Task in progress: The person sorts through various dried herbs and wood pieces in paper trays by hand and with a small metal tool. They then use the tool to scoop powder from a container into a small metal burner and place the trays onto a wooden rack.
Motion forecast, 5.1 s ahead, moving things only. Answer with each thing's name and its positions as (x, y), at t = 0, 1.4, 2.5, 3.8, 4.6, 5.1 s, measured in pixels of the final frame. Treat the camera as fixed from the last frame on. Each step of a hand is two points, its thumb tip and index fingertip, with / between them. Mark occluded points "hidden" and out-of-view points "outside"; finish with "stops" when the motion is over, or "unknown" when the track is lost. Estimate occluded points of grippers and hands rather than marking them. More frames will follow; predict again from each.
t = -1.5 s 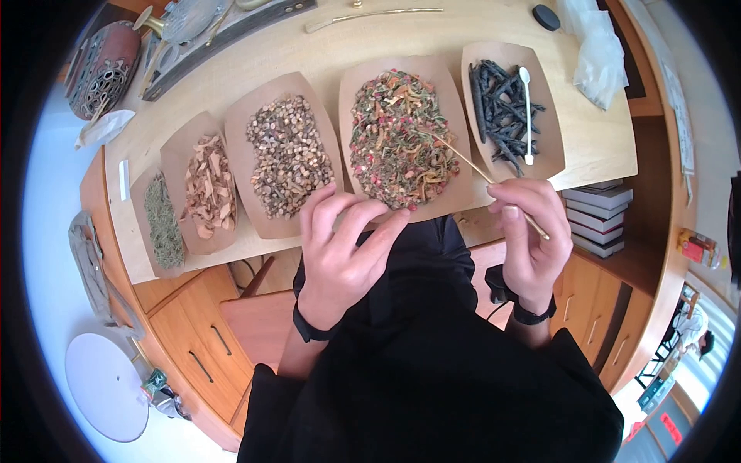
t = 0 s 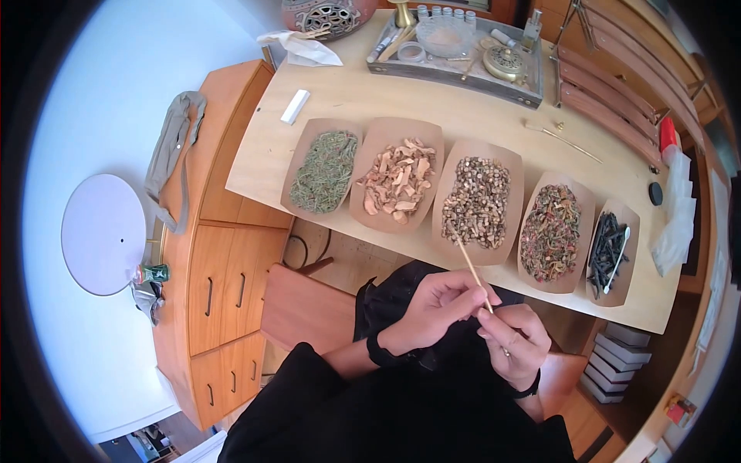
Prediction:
thin brass spoon: (482, 289) (463, 246) (322, 172) stops
long white spoon: (618, 259) (618, 259) (618, 259) (619, 261) (559, 250) (502, 241)
left hand: (481, 294)/(494, 304) (313, 202)/(336, 214) (314, 210)/(325, 216) (409, 256)/(410, 250) (458, 259)/(433, 217) (449, 250)/(439, 234)
right hand: (476, 327)/(479, 313) (463, 280)/(464, 273) (317, 209)/(323, 186) (622, 281)/(624, 286) (625, 284)/(626, 282) (510, 244)/(509, 231)

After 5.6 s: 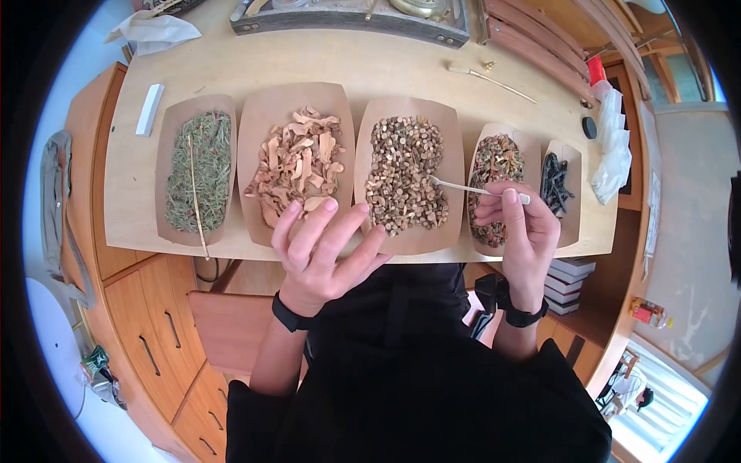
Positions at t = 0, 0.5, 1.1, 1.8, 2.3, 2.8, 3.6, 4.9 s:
long white spoon: (478, 191) (460, 193) (545, 226) (485, 197) (438, 168) (449, 182) (548, 231) (461, 206)
left hand: (385, 244)/(374, 235) (390, 246)/(373, 236) (374, 233)/(377, 234) (384, 249)/(376, 241) (385, 255)/(376, 240) (383, 252)/(376, 239) (375, 240)/(377, 239) (374, 232)/(373, 238)
right hand: (509, 192)/(491, 184) (504, 185)/(478, 184) (578, 223)/(578, 206) (556, 202)/(547, 196) (478, 192)/(460, 189) (509, 184)/(486, 184) (582, 230)/(573, 213) (517, 208)/(499, 205)

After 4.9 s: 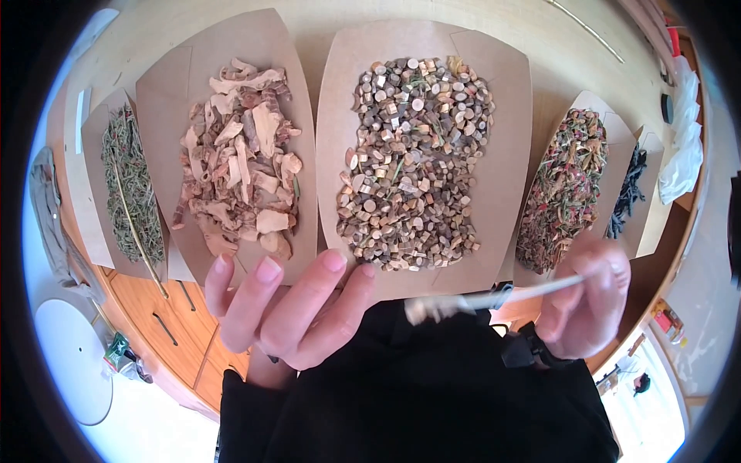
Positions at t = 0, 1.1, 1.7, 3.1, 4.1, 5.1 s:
long white spoon: (521, 293) (539, 244) (569, 257) (575, 276) (588, 279) (597, 242)
left hand: (367, 268)/(365, 277) (373, 272)/(367, 277) (387, 304)/(359, 272) (515, 300)/(525, 292) (510, 302)/(534, 293) (517, 299)/(529, 292)
right hand: (600, 263)/(579, 264) (618, 238)/(596, 216) (605, 286)/(602, 272) (567, 305)/(583, 281) (579, 311)/(596, 301) (587, 274)/(607, 254)

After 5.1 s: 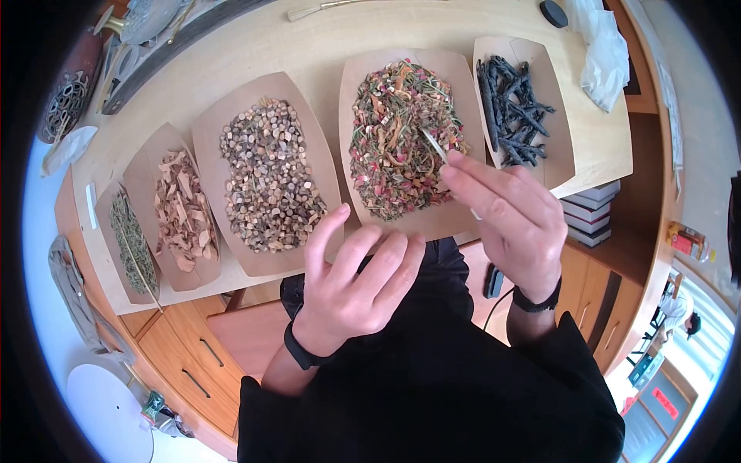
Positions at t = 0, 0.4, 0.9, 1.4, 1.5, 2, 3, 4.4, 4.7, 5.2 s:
long white spoon: (449, 167) (492, 172) (494, 228) (487, 137) (467, 138) (479, 218) (425, 163) (451, 165) (456, 144) (459, 134)
right hand: (472, 206)/(456, 171) (507, 204)/(503, 181) (509, 253)/(509, 236) (505, 177)/(495, 144) (493, 177)/(477, 146) (497, 248)/(497, 227) (462, 201)/(436, 174) (487, 175)/(472, 155) (486, 157)/(474, 139) (495, 148)/(477, 129)

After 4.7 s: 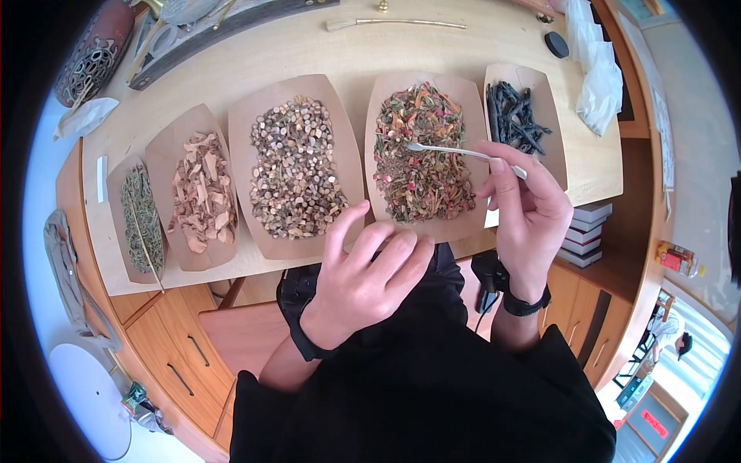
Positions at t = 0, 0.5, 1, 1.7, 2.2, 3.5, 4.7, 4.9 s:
long white spoon: (468, 153) (471, 144) (491, 137) (474, 196) (467, 217) (494, 183) (483, 191) (482, 188)
right hand: (492, 165)/(483, 149) (500, 157)/(486, 141) (513, 157)/(505, 137) (500, 209)/(494, 195) (496, 228)/(486, 215) (522, 194)/(511, 180) (513, 184)/(502, 171) (513, 181)/(501, 168)

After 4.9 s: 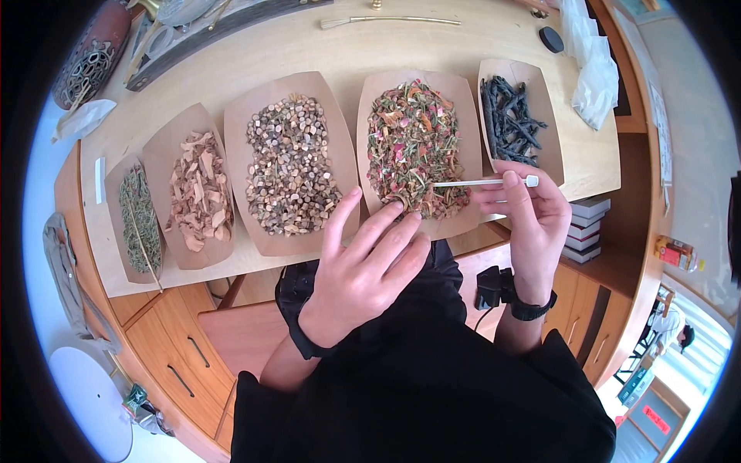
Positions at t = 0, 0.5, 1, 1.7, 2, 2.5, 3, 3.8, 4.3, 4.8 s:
thin brass spoon: (139, 240) (139, 240) (139, 240) (139, 240) (139, 240) (139, 240) (139, 240) (139, 240) (138, 241) (118, 254)
long white spoon: (477, 183) (479, 183) (492, 180) (443, 189) stops
left hand: (411, 247)/(416, 241) (410, 247)/(414, 241) (410, 247)/(420, 240) (411, 247)/(426, 239) (411, 245)/(430, 238) (409, 247)/(428, 239) (409, 249)/(429, 240) (243, 290)/(227, 290) (164, 289)/(152, 285) (122, 301)/(112, 294)
right hand: (509, 175)/(496, 162) (515, 172)/(500, 161) (529, 185)/(516, 170) (460, 237)/(464, 209) (560, 167)/(561, 163) (546, 159)/(543, 158) (544, 172)/(544, 167) (482, 187)/(472, 154) (511, 210)/(507, 182) (499, 217)/(494, 191)

